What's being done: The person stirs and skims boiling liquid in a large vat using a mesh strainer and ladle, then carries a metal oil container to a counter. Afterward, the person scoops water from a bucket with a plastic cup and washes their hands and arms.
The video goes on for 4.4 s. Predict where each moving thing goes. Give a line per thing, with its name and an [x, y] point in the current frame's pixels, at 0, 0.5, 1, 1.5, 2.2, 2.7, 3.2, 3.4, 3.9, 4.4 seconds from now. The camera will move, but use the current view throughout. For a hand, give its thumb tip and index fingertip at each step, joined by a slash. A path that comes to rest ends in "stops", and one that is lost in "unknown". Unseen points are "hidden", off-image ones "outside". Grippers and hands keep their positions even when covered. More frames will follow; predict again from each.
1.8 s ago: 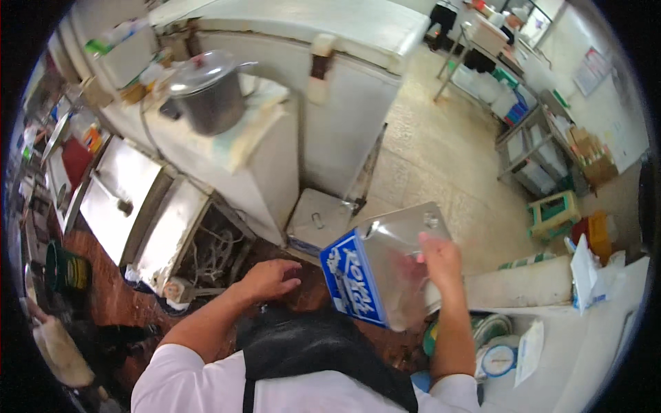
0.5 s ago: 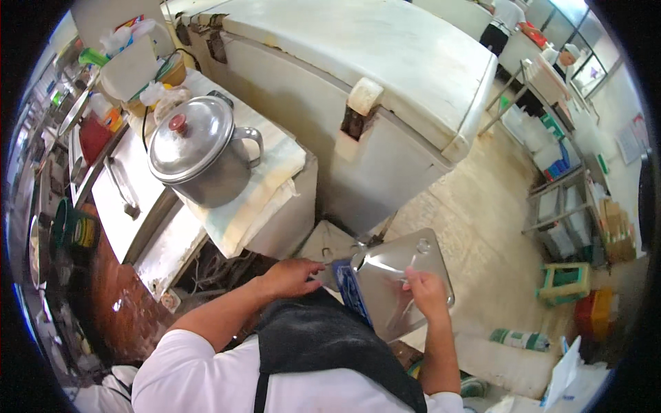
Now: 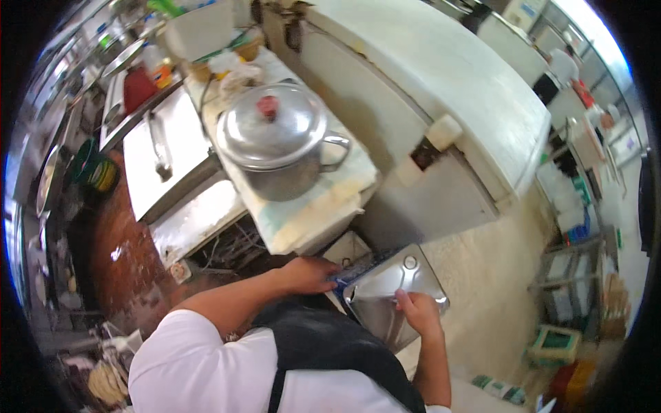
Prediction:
blue and silver Royal Ace oil tin: [387, 294] [366, 295] [355, 315] [299, 342] [168, 351] [109, 321] [76, 269] [73, 250] [66, 212] [72, 184]
left hand: [333, 283]/[336, 269] [306, 301]/[306, 284] [266, 352]/[260, 335] [186, 360]/[182, 345] [156, 393]/[152, 383] [129, 374]/[127, 367] [96, 325]/[97, 322] [88, 308]/[89, 306] [70, 214]/[78, 208] [91, 176]/[102, 179]
right hand: [397, 294]/[401, 305] [382, 287]/[388, 299] [375, 293]/[381, 309] [312, 318]/[326, 332] [154, 329]/[173, 339] [93, 294]/[105, 302] [64, 239]/[71, 245] [64, 218]/[70, 225] [53, 186]/[61, 191] [52, 158]/[54, 158]

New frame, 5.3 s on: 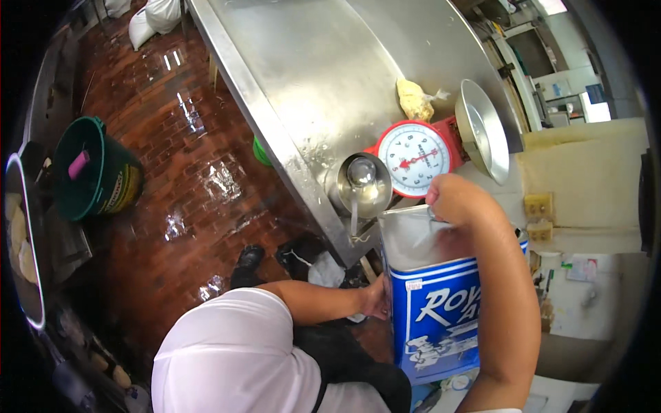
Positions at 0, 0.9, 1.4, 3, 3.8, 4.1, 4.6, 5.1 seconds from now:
blue and silver Royal Ace oil tin: [446, 289] [457, 291] [456, 287] [460, 288] stops
left hand: [396, 274]/[412, 297] [408, 283]/[422, 315] [407, 279]/[422, 313] [412, 281]/[428, 324] [409, 283]/[426, 323] stops
right hand: [442, 206]/[439, 206] [454, 181]/[448, 178] [451, 175]/[445, 171] [462, 178]/[456, 170] [460, 180]/[453, 171] stops

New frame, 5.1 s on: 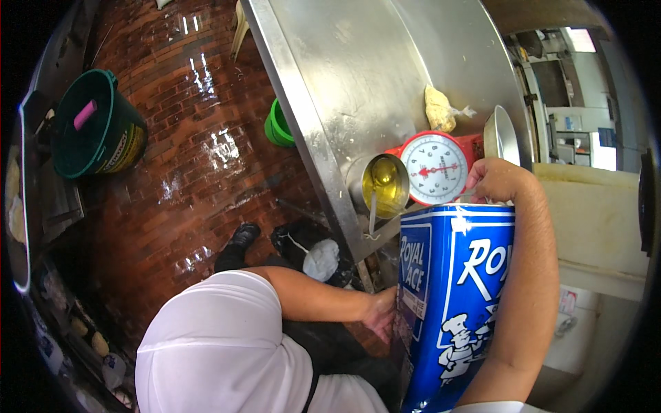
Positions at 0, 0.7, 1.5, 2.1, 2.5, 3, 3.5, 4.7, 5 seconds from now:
blue and silver Royal Ace oil tin: [454, 299] [435, 288] [388, 362] [385, 366] [419, 358] [452, 316] [450, 296] hidden hidden
left hand: [410, 286]/[416, 322] [398, 249]/[403, 275] [358, 286]/[356, 283] [280, 258]/[269, 256] [342, 264]/[333, 263] [333, 311]/[329, 304] [360, 330]/[348, 330] [233, 320]/[233, 319] [208, 315]/[206, 316]
right hand: [478, 200]/[473, 189] [480, 231]/[483, 229] [423, 384]/[419, 391] [413, 377]/[410, 381] [444, 365]/[443, 368] [467, 326]/[467, 328] [477, 295]/[478, 295] [370, 294]/[369, 293] [323, 270]/[325, 264]

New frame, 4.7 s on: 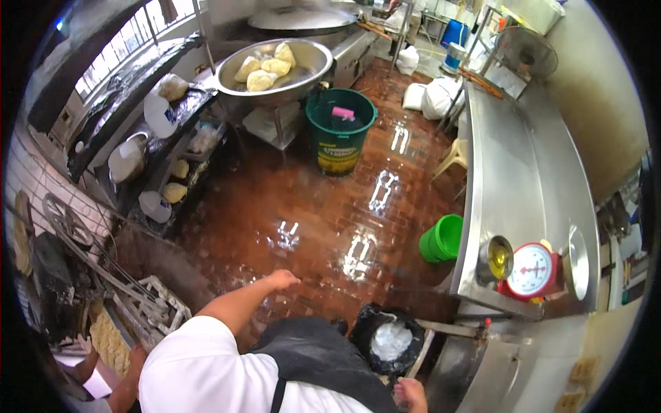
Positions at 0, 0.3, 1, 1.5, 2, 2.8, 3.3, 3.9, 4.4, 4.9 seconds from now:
pink plastic cup: [343, 114] [343, 114] [343, 114] [343, 114] [347, 115] [374, 88] [398, 76] [350, 32] [349, 37] [394, 52]
left hand: [299, 280]/[295, 284] [296, 254]/[288, 257] [324, 152]/[322, 158] [338, 120]/[333, 126] [341, 115]/[330, 117] [373, 95]/[372, 94] [386, 71]/[385, 70] [355, 84]/[356, 84] [354, 55]/[344, 61] [394, 55]/[389, 47]
right hand: [402, 380]/[398, 382] [399, 317]/[401, 319] [414, 251]/[415, 257] [436, 200]/[436, 205] [426, 165]/[426, 168] [386, 107]/[393, 101] [395, 82]/[403, 75] [350, 40]/[351, 35] [348, 44]/[349, 39] [399, 55]/[394, 56]

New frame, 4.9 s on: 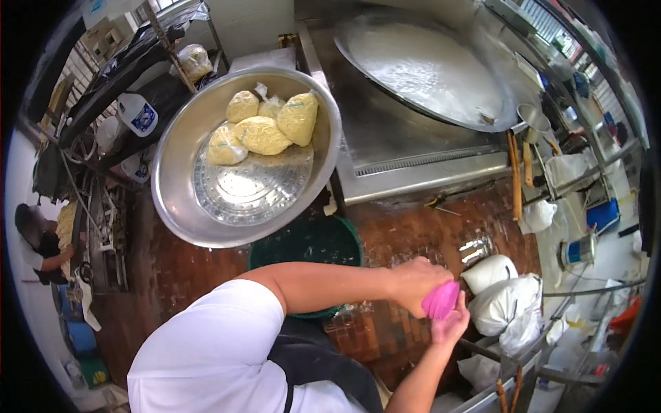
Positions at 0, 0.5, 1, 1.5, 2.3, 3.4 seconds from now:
pink plastic cup: [441, 303] [446, 301] [429, 329] [342, 289] [284, 279] [284, 279]
left hand: [424, 313]/[448, 285] [450, 322]/[465, 288] [460, 291]/[461, 289] [316, 278]/[322, 276] [160, 147]/[189, 141] outside
right hand: [458, 302]/[454, 289] [459, 320]/[467, 302] [427, 338]/[429, 321] [325, 293]/[350, 282] [327, 237]/[335, 232] outside

